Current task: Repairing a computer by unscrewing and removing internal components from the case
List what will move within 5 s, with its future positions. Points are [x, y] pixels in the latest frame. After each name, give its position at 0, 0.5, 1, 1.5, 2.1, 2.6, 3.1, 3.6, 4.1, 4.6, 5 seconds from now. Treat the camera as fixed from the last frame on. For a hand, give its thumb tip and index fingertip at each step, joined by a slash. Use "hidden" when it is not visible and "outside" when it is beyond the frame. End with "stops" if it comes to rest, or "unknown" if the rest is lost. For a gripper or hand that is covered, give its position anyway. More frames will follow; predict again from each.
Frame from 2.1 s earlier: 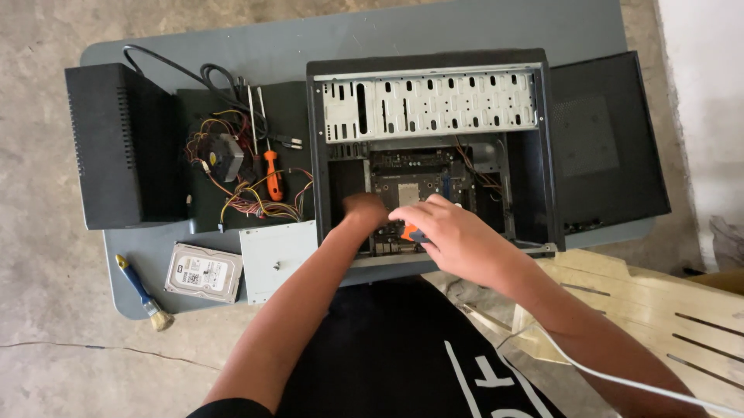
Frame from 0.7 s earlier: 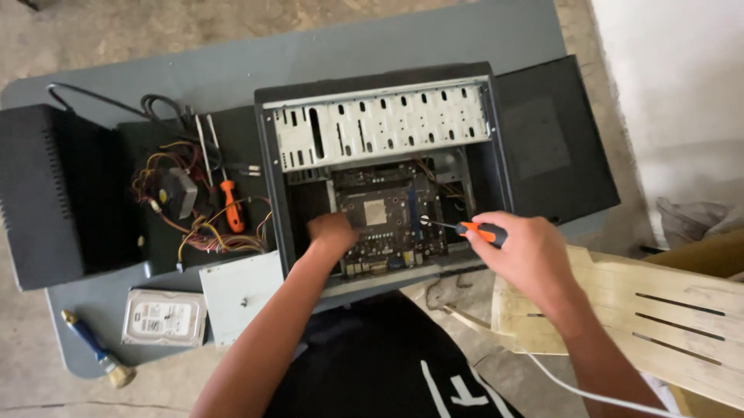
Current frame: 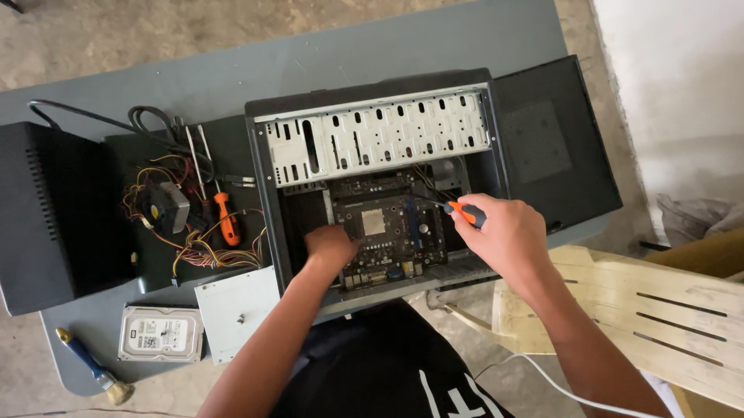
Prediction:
orange and dark gray handled screwdriver: [456, 209] [456, 195] [442, 190] [440, 184] [448, 185] [457, 188] [468, 181] [464, 186] [468, 178] [467, 180] [490, 214]
right hand: [459, 217]/[463, 207] [455, 198]/[458, 193] [439, 192]/[449, 189] [450, 196]/[439, 177] [455, 196]/[443, 167] [455, 200]/[449, 179] [471, 183]/[483, 154] [454, 182]/[478, 172] [457, 184]/[477, 163] [459, 185]/[483, 160] [477, 216]/[508, 200]

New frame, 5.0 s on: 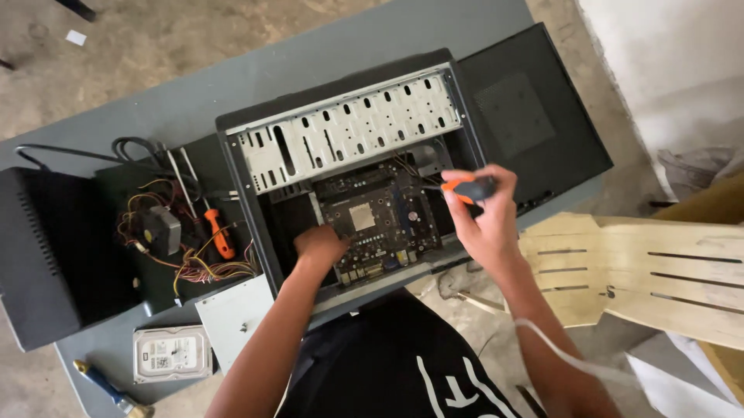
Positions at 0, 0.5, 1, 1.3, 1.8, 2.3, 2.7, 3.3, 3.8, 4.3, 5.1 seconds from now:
orange and dark gray handled screwdriver: [460, 188] [474, 228] [475, 228] [463, 237] stops
right hand: [448, 192]/[475, 171] [465, 233]/[487, 211] [467, 232]/[489, 212] [456, 243]/[474, 224] [466, 238]/[486, 220] [465, 237]/[487, 221] [456, 233]/[481, 220] [471, 255]/[471, 244] [471, 246]/[483, 241] [471, 256]/[477, 232] [477, 248]/[465, 223]

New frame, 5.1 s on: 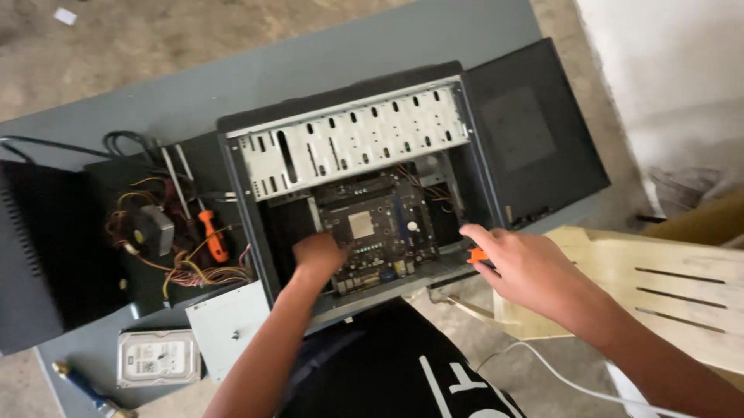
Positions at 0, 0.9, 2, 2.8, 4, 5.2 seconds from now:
left hand: [347, 246]/[332, 250] [435, 247]/[437, 241] [444, 245]/[439, 237] [444, 243]/[434, 241] [446, 247]/[432, 241] [442, 252]/[441, 235]
right hand: [482, 268]/[472, 241] [471, 266]/[474, 242] [486, 268]/[483, 240] [480, 268]/[481, 245] [494, 247]/[496, 235] [480, 292]/[473, 269]

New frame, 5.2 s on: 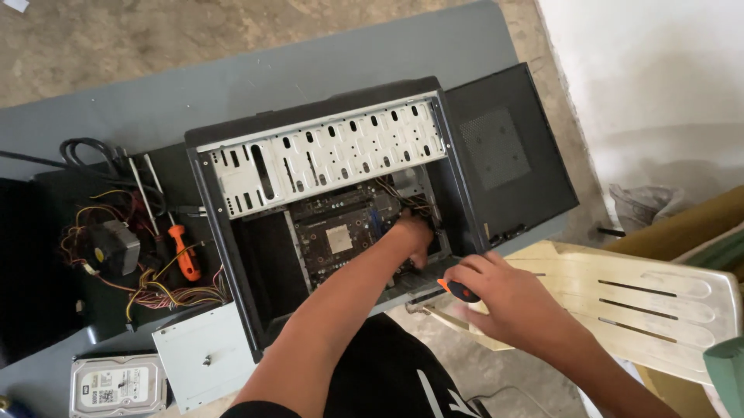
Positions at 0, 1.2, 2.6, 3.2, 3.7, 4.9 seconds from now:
orange and dark gray handled screwdriver: [452, 287] [457, 276] [354, 307] [351, 307] [350, 307] [356, 298]
left hand: [418, 266]/[418, 248] [303, 249]/[286, 263] [323, 256]/[304, 260] [321, 259]/[306, 264] [321, 253]/[305, 256] [314, 258]/[301, 258]
right hand: [456, 309]/[450, 286] [461, 287]/[458, 273] [350, 317]/[349, 300] [345, 317]/[348, 301] [346, 318]/[349, 304] [351, 307]/[355, 297]

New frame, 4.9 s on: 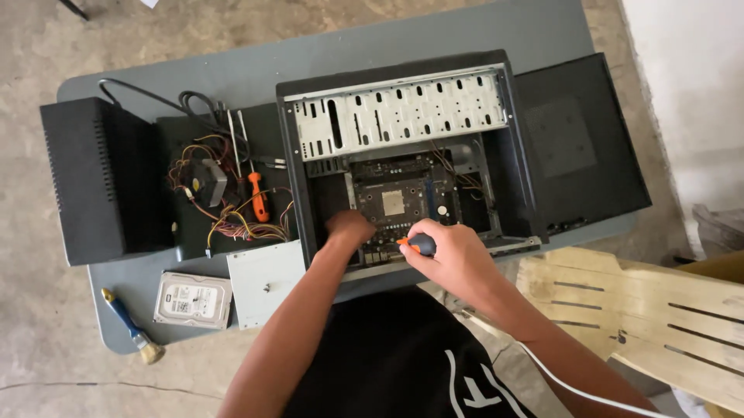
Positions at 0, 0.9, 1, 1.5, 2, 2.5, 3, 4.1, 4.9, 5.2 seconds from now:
orange and dark gray handled screwdriver: [413, 243] [500, 240] [492, 248] [648, 172] [615, 181] [646, 172] [414, 241] [403, 238] [388, 227] [388, 222]
left hand: [369, 225]/[357, 225] [419, 179]/[468, 177] [420, 183]/[467, 182] [375, 190]/[369, 189] [380, 213]/[353, 209] [373, 214]/[355, 223] [372, 221]/[355, 221] [375, 227]/[360, 228] [373, 227]/[365, 225] [371, 230]/[363, 231]
right hand: [407, 250]/[412, 242] [446, 224]/[443, 206] [447, 235]/[443, 221] [633, 174]/[633, 176] [607, 179]/[614, 182] [696, 152]/[666, 151] [397, 241]/[400, 237] [385, 235]/[391, 233] [362, 235]/[376, 218] [370, 236]/[373, 213]

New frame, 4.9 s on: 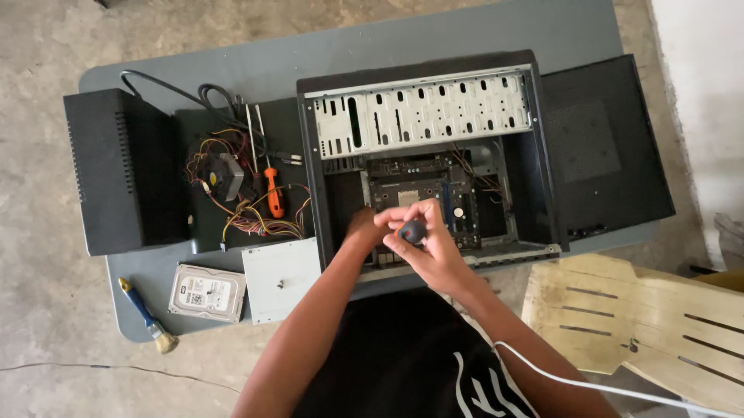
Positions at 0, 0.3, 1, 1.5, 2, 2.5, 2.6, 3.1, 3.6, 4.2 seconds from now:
orange and dark gray handled screwdriver: [409, 232] [409, 227] [396, 241] [398, 250] [402, 235] [397, 237] [400, 233] [414, 236] [411, 249] [418, 238]
right hand: [383, 239]/[397, 222] [391, 241]/[394, 217] [375, 251]/[384, 230] [380, 259]/[391, 241] [386, 248]/[396, 223] [382, 251]/[393, 226] [391, 250]/[387, 227] [394, 242]/[401, 213] [409, 267]/[398, 246] [422, 249]/[406, 238]

